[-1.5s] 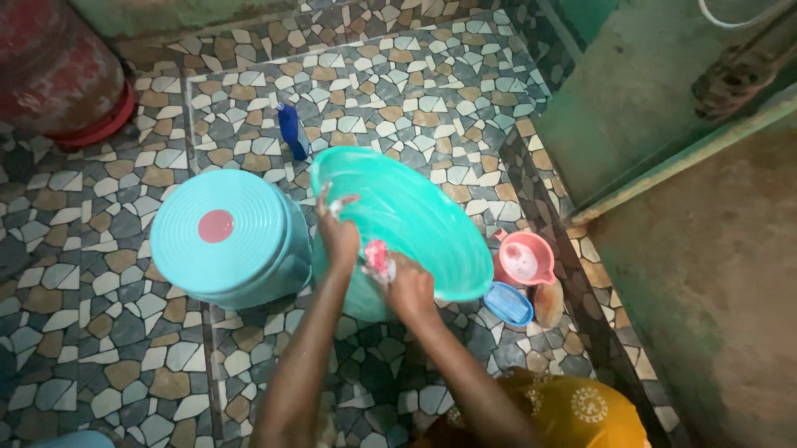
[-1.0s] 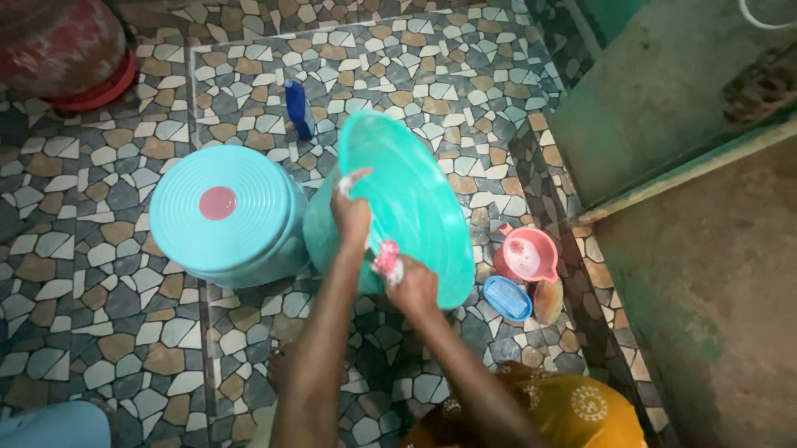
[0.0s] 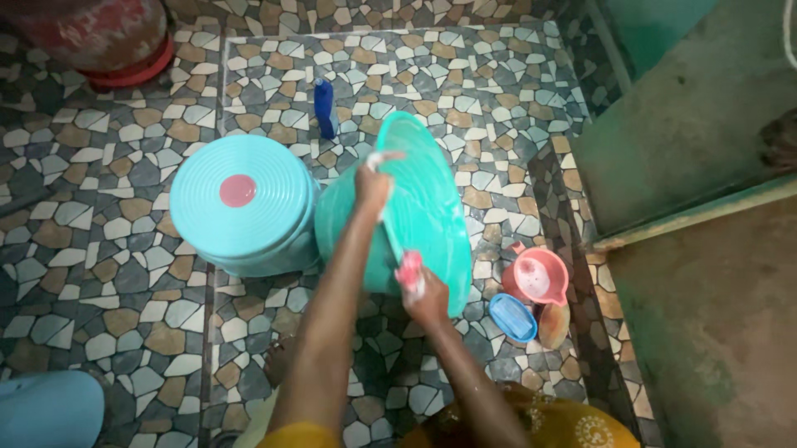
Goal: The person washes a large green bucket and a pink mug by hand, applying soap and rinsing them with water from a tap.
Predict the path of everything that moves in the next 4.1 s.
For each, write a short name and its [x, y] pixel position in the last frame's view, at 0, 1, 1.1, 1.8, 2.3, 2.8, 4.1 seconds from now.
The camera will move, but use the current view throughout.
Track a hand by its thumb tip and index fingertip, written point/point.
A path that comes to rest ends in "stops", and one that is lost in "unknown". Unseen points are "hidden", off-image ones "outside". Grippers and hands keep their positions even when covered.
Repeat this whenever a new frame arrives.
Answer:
large green plastic bucket: [401, 218] [395, 214] [397, 215] [394, 209] [402, 209] [429, 237] [411, 239]
pink scrubbing cloth: [410, 271] [401, 295] [424, 309] [414, 237] [486, 200] [511, 188] [410, 253]
left hand: [386, 184]/[396, 156] [360, 179]/[343, 150] [359, 172]/[337, 142] [440, 206]/[426, 198] [442, 203]/[424, 196] [403, 224]/[376, 225] [398, 206]/[379, 220]
right hand: [405, 280]/[409, 266] [400, 300]/[403, 285] [418, 306]/[418, 295] [392, 243]/[411, 218] [491, 192]/[483, 191] [516, 185]/[514, 180] [425, 254]/[441, 232]

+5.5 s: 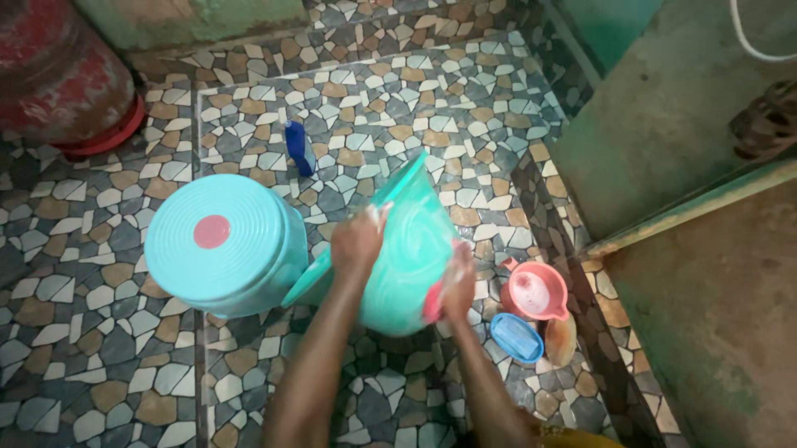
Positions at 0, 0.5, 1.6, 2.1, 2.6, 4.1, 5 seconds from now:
large green plastic bucket: [389, 253] [382, 256] [385, 227] [387, 237] [412, 243] [386, 240] [398, 228]
pink scrubbing cloth: [436, 300] [419, 305] [392, 269] [399, 251] [517, 382] stops
pink plastic mug: [534, 291] [534, 291] [534, 291] [534, 291] [534, 291] [486, 249] [520, 259]
left hand: [386, 210]/[368, 224] [341, 249]/[336, 259] [339, 257]/[327, 234] [392, 205]/[379, 211] [420, 228]/[406, 218] [408, 185]/[417, 157] [394, 173]/[390, 151]
right hand: [447, 258]/[454, 241] [435, 267]/[450, 246] [408, 231]/[406, 205] [410, 199]/[419, 178] [514, 308]/[518, 308] [481, 211]/[466, 206] [514, 257]/[516, 258]

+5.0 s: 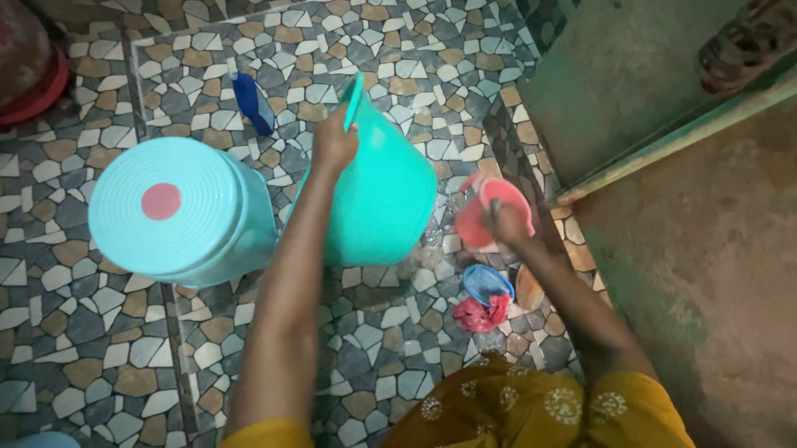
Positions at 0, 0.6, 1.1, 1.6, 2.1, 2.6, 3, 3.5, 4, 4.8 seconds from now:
large green plastic bucket: [365, 187] [382, 193] [426, 190] [455, 189] [461, 182] [455, 166] [455, 161] [468, 173] [471, 187] [464, 181]
pink plastic mug: [493, 212] [509, 267] [571, 324] stops
left hand: [355, 126]/[350, 101] [400, 146]/[385, 144] [498, 192]/[499, 190] [505, 202]/[514, 204] [534, 197]/[536, 169] [495, 160]/[465, 119] [491, 150]/[490, 107] [515, 222]/[522, 185] [511, 242]/[528, 211] [482, 267]/[495, 235]
right hand: [487, 210]/[490, 211] [516, 261]/[512, 253] unknown

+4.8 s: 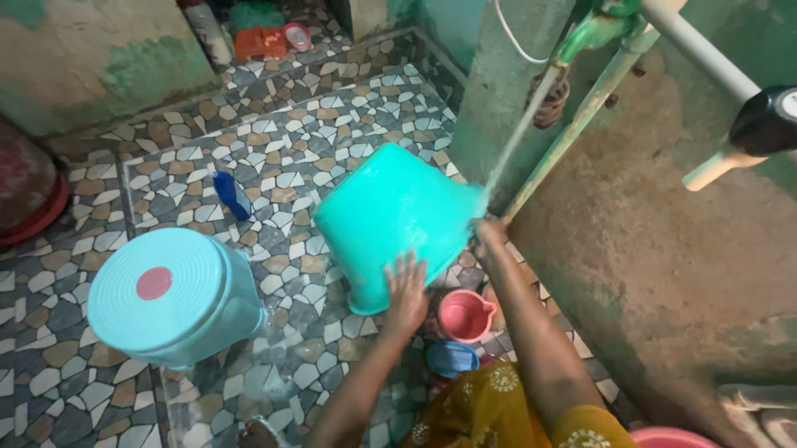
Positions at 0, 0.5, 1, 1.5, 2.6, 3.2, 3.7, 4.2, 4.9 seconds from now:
large green plastic bucket: [392, 224] [367, 228] [393, 226] [381, 231] [385, 227] [373, 238] [369, 229] [369, 214] [381, 217]
left hand: [422, 291]/[424, 261] [414, 279]/[429, 247] [381, 236]/[388, 201] [344, 238]/[335, 217] [441, 302]/[455, 279] [429, 317]/[449, 280] [462, 265]/[449, 235] [453, 251]/[444, 231] [466, 261]/[459, 253]
right hand: [465, 218]/[463, 219] [483, 180]/[465, 186] [480, 187]/[467, 188] [470, 200]/[454, 207] [486, 200]/[485, 196] [475, 201]/[459, 211] [480, 210]/[462, 216] [475, 210]/[450, 223] [462, 219]/[445, 230]

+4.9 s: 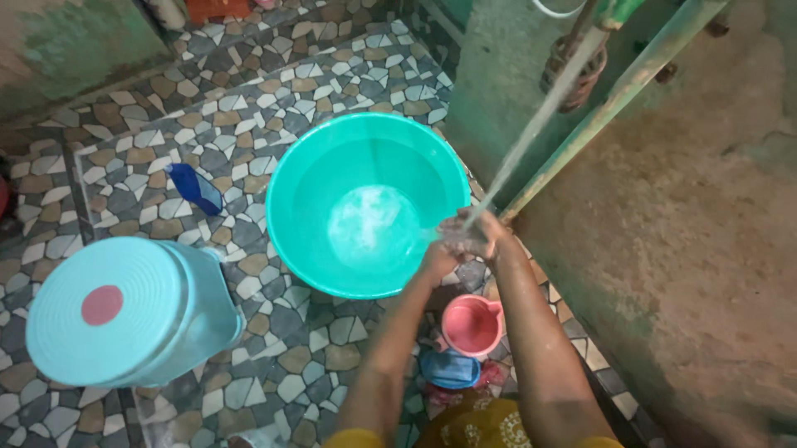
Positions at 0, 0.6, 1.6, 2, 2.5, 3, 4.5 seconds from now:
large green plastic bucket: [369, 207] [380, 203] [384, 211] [381, 222] [361, 248] [352, 232] [418, 231]
left hand: [466, 256]/[457, 246] [468, 262]/[458, 245] [328, 261]/[309, 251] [303, 230]/[299, 208] [282, 234]/[286, 205] [285, 214]/[278, 202] [390, 192]/[372, 200]
right hand: [461, 210]/[442, 222] [460, 206]/[443, 224] [451, 214]/[440, 226] [436, 232]/[428, 237] [388, 235]/[383, 227] [294, 248]/[293, 249] [473, 194]/[466, 184]

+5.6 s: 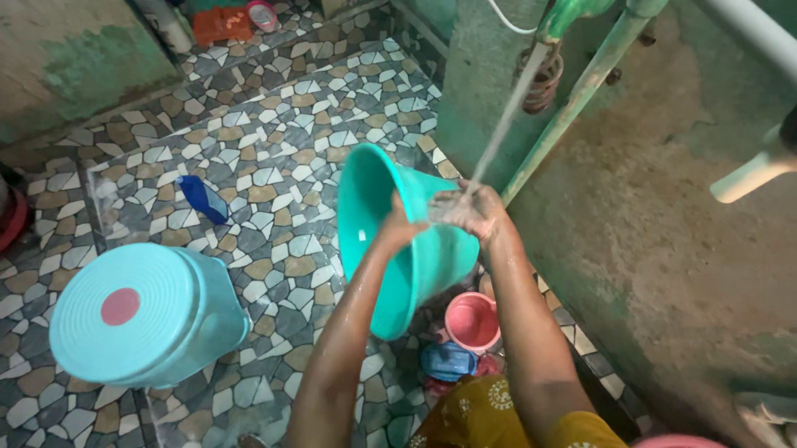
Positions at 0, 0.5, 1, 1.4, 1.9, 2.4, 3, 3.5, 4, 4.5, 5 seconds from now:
large green plastic bucket: [401, 236] [384, 213] [391, 227] [393, 216] [385, 237] [393, 234] [400, 259] [396, 241] [388, 235] [371, 246] [363, 243]
left hand: [427, 217]/[401, 183] [419, 246]/[391, 220] [390, 195]/[386, 181] [435, 281]/[442, 265] [383, 326]/[397, 312] [476, 288]/[461, 267] [403, 362]/[395, 334] [409, 333]/[403, 327] [321, 274]/[315, 255] [297, 231]/[302, 190] [310, 212]/[297, 190]
right hand: [467, 181]/[448, 187] [462, 184]/[452, 187] [464, 179]/[447, 190] [478, 179]/[465, 177] [476, 190]/[464, 188] [471, 195]/[456, 186] [462, 193]/[453, 192] [453, 201]/[443, 203] [446, 220]/[433, 222] [389, 254]/[382, 242] [306, 292]/[307, 278]

